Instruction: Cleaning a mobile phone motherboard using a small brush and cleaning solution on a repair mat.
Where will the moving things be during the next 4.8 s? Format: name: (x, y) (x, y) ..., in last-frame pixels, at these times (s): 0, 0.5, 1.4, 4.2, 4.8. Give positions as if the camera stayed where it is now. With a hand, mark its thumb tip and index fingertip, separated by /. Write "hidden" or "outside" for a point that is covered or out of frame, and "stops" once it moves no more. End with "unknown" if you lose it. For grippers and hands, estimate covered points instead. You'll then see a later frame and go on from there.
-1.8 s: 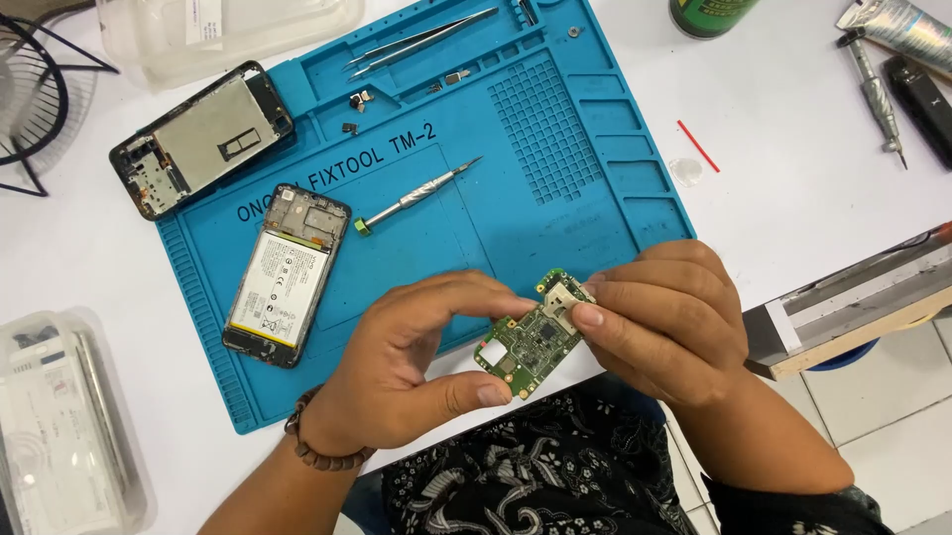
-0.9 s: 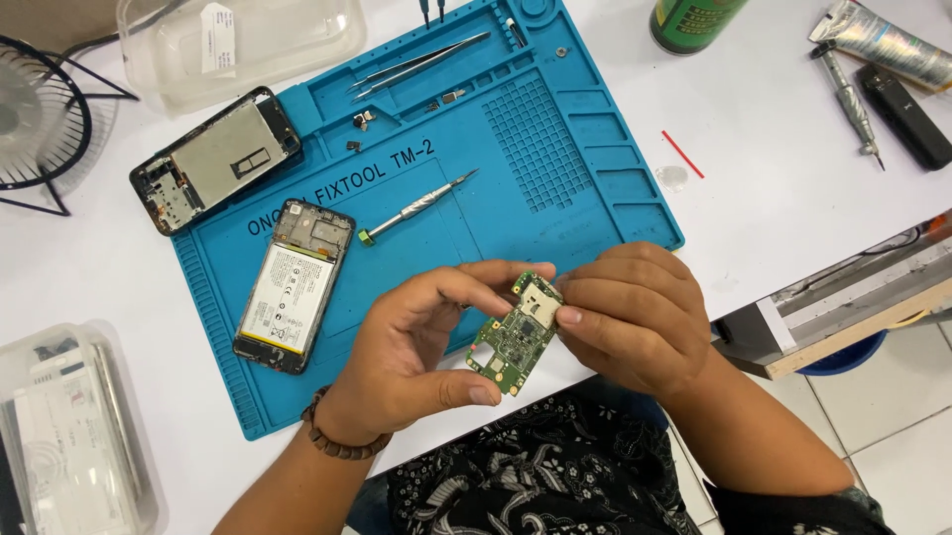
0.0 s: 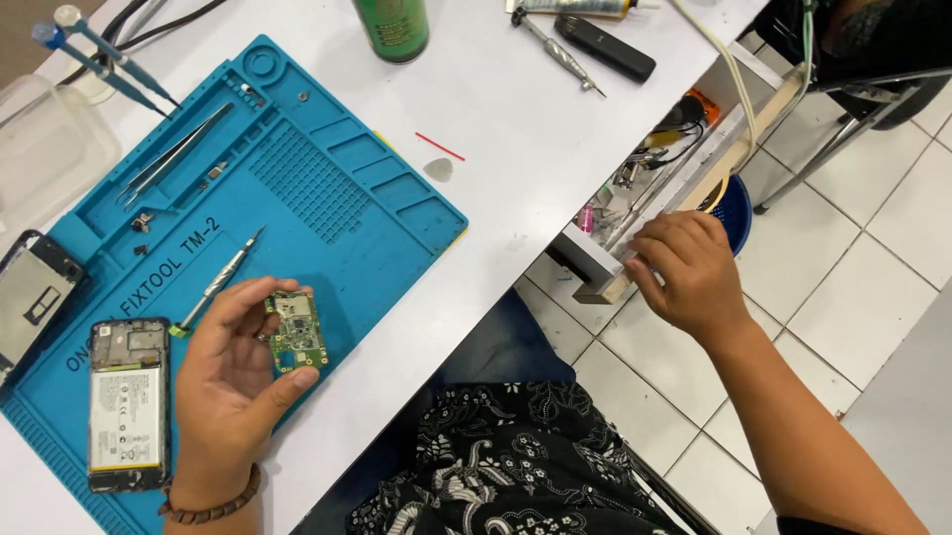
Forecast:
green phone motherboard: (296, 330) (306, 325) (301, 321) (282, 313) (275, 322)
green contact cleaner spray can: (391, 24) (391, 24) (391, 24) outside outside
white desk drawer: (677, 178) (692, 186) (669, 202) stops
left hand: (308, 363)/(271, 284) (320, 365)/(277, 288) (321, 347)/(281, 287) outside (298, 351)/(276, 281)
right hand: (626, 256)/(635, 248) (654, 215)/(646, 210) (612, 191)/(627, 190) outside (395, 278)/(365, 283)

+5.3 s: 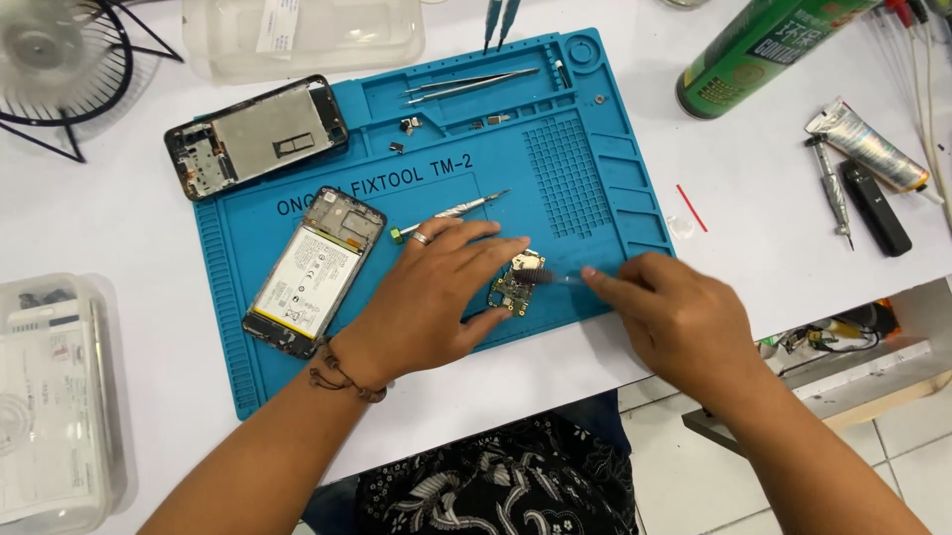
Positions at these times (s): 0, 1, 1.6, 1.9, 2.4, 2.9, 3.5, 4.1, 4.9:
toothbrush with purple bristles: (583, 282) (579, 282) (582, 283) (583, 276) (577, 285) (562, 306) (584, 273) (564, 306) (582, 272)
right hand: (626, 289)/(594, 283) (611, 289)/(578, 285) (624, 290)/(589, 284) (618, 287)/(586, 277) (611, 298)/(576, 289) (595, 313)/(561, 306) (623, 278)/(589, 272) (600, 313)/(564, 305) (619, 282)/(585, 273)

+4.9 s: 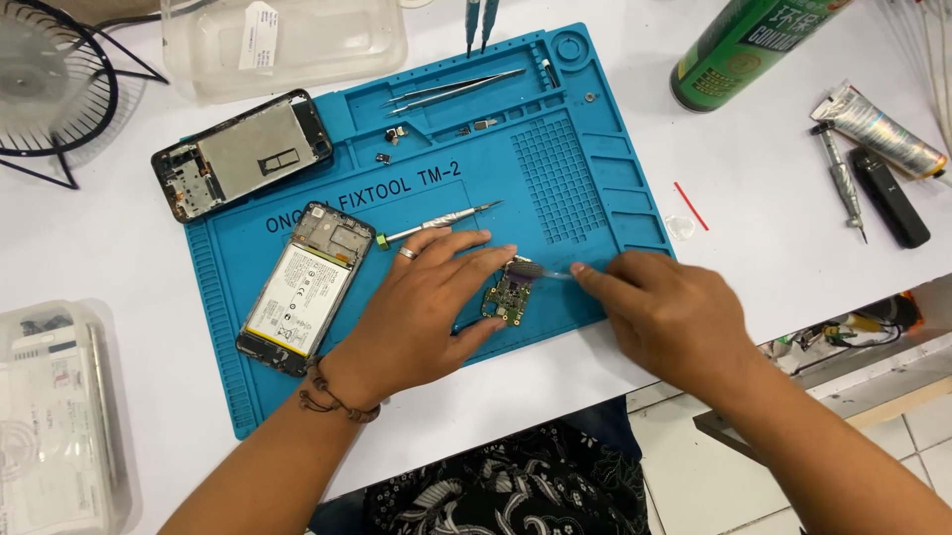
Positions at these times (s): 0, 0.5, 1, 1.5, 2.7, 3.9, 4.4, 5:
toothbrush with purple bristles: (576, 276) (563, 297) (553, 316) (559, 313) (570, 297) (584, 277) (565, 254) (552, 246)
right hand: (614, 285)/(578, 277) (603, 304)/(563, 295) (590, 326)/(555, 317) (595, 319)/(562, 313) (612, 309)/(571, 297) (588, 260)/(602, 262) (573, 209)/(577, 211) (541, 230)/(544, 239)

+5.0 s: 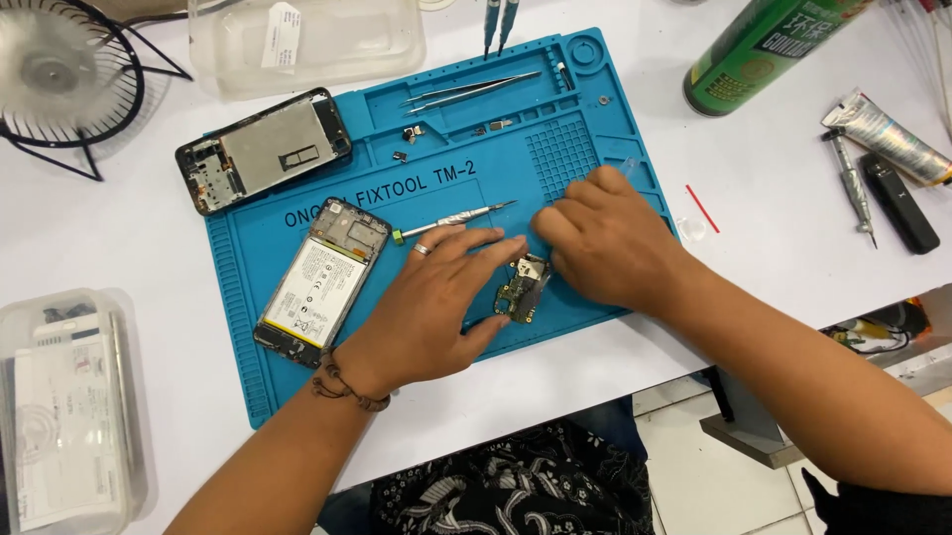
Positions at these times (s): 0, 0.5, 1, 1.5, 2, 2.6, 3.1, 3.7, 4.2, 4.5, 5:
toothbrush with purple bristles: (565, 245) (568, 240) (575, 219) (575, 223) (573, 231) (580, 234) (584, 223) (573, 254) (578, 256) (585, 244) (589, 241)
right hand: (555, 229)/(557, 238) (542, 224)/(554, 236) (553, 197)/(573, 213) (553, 199)/(576, 216) (543, 216)/(566, 231) (554, 220)/(574, 229) (562, 201)/(585, 217) (551, 244)/(569, 257) (553, 245)/(573, 257) (559, 225)/(580, 238) (574, 216)/(589, 231)

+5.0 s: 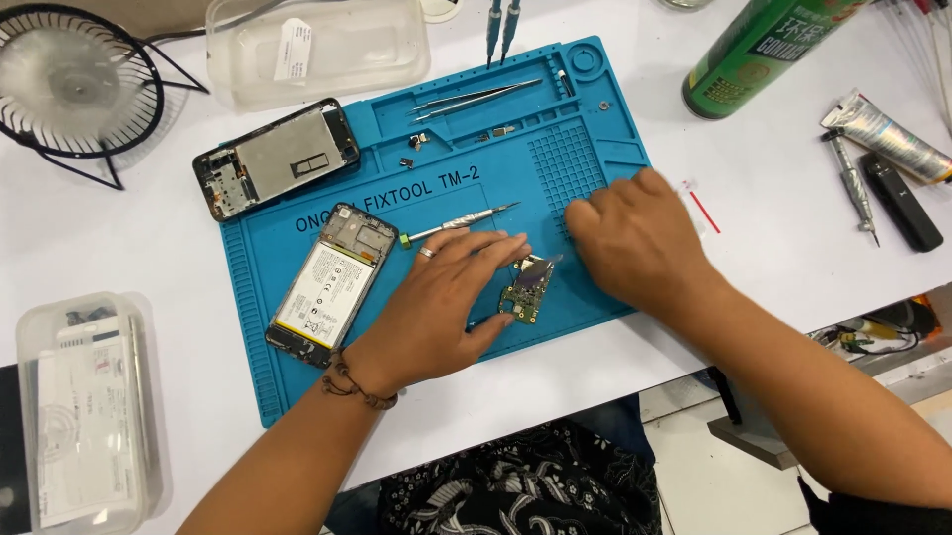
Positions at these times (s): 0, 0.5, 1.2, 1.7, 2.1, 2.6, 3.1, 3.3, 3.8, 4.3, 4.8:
green phone motherboard: (527, 288) (526, 288) (526, 288) (529, 291) (530, 280) (511, 301) (512, 306) (512, 307) (514, 301) (528, 316) (526, 315)
toothbrush with purple bristles: (591, 242) (596, 239) (607, 243) (598, 281) (602, 281) (598, 322) (596, 335) (595, 337) (597, 334) (633, 338) (635, 340)
left hand: (503, 317)/(525, 240) (504, 318)/(526, 242) (502, 318)/(525, 244) (510, 314)/(539, 251) (519, 308)/(495, 210) (491, 300)/(499, 321) (491, 302)/(491, 332) (492, 303)/(488, 332) (508, 310)/(502, 323) (487, 304)/(524, 288) (495, 311)/(518, 276)
right hand: (575, 217)/(590, 232) (579, 216)/(598, 232) (628, 205)/(616, 226) (565, 286)/(575, 254) (573, 277)/(566, 284) (551, 297)/(559, 319) (551, 306)/(566, 323) (553, 307)/(571, 323) (556, 306)/(574, 322) (576, 312)/(564, 298) (570, 307)/(568, 301)

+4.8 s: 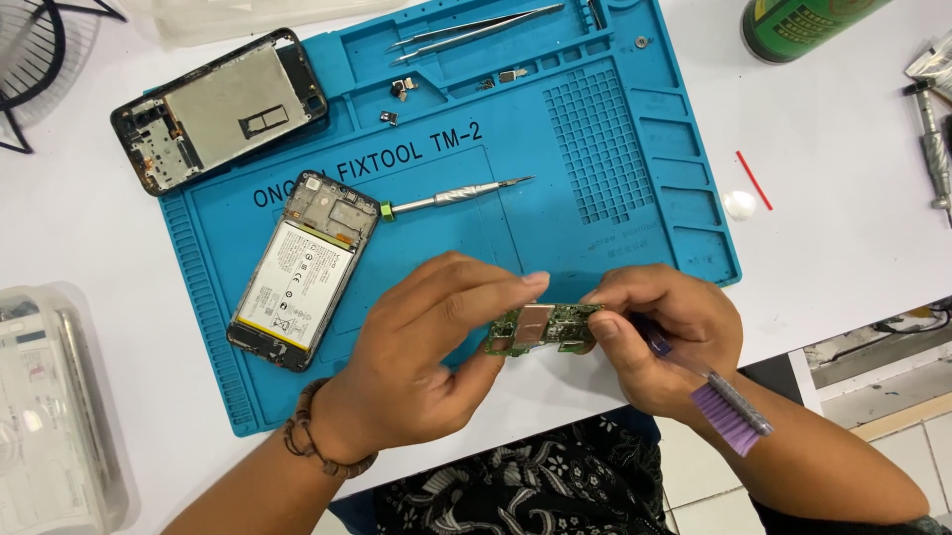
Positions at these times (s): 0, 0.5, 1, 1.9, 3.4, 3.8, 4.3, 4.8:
green phone motherboard: (544, 328) (544, 322) (546, 327) (540, 339) (473, 307) (467, 300) (471, 290) (474, 293)
toothbrush with purple bristles: (678, 360) (677, 356) (674, 353) (644, 370) (589, 276) (568, 270) stops
left hand: (506, 325)/(539, 289) (515, 352)/(538, 281) (529, 363)/(538, 293) (541, 389)/(533, 295) (443, 313)/(504, 235) (450, 293)/(493, 231) (459, 287)/(501, 232) (465, 296)/(498, 234)
right hand: (598, 315)/(593, 304) (600, 312)/(594, 301) (603, 312)/(592, 296) (577, 317)/(560, 311) (588, 279)/(587, 308) (508, 268)/(506, 301) (500, 276)/(503, 277) (506, 280)/(505, 280)

